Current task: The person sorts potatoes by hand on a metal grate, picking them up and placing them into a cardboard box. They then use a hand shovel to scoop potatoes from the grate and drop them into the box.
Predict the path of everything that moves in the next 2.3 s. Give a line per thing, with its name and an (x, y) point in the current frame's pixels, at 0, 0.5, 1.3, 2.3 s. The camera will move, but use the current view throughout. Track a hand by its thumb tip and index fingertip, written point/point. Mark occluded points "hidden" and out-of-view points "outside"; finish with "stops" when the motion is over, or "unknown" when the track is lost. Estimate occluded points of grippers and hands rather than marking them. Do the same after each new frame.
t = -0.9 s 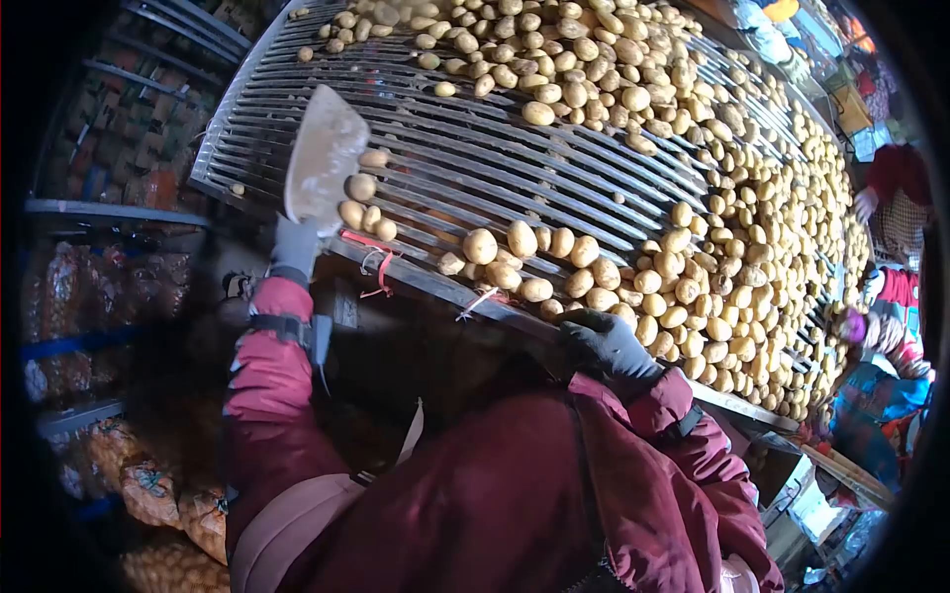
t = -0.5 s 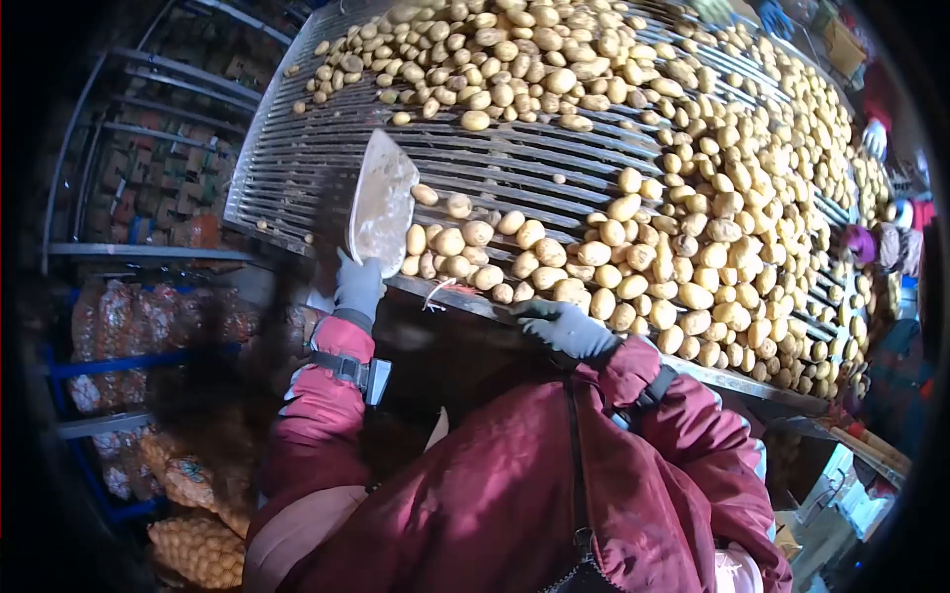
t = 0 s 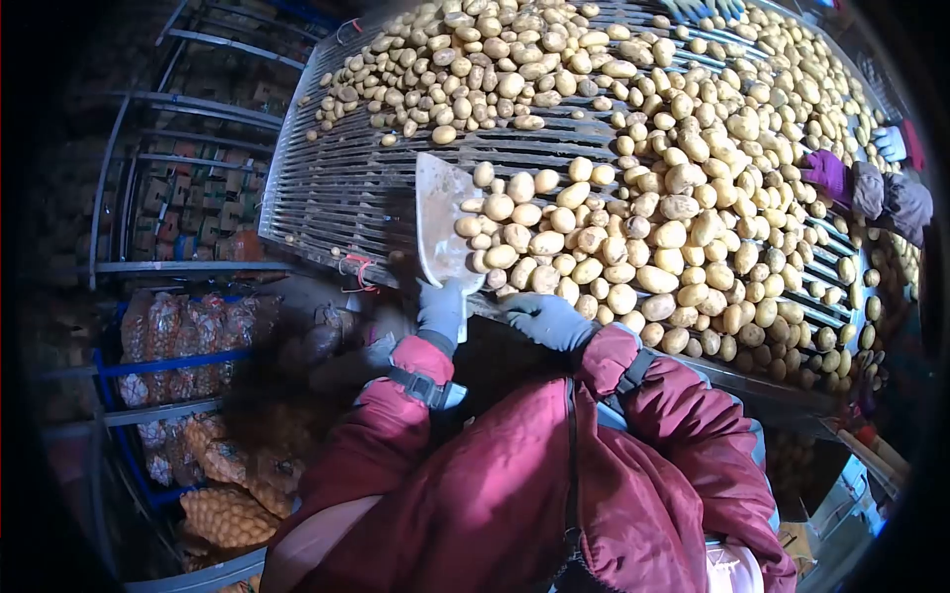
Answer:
metal hand shovel: (447, 222) (538, 167) (734, 187) (436, 214)
bunch of yellow potatoes: (522, 234) (607, 196) hidden (658, 166)
left hand: (454, 278)/(425, 269) (542, 247)/(540, 240) (687, 247)/(677, 257) (420, 171)/(416, 155)
right hand: (509, 325)/(502, 310) (606, 287)/(600, 271) (675, 299)/(661, 289) (663, 157)/(672, 145)

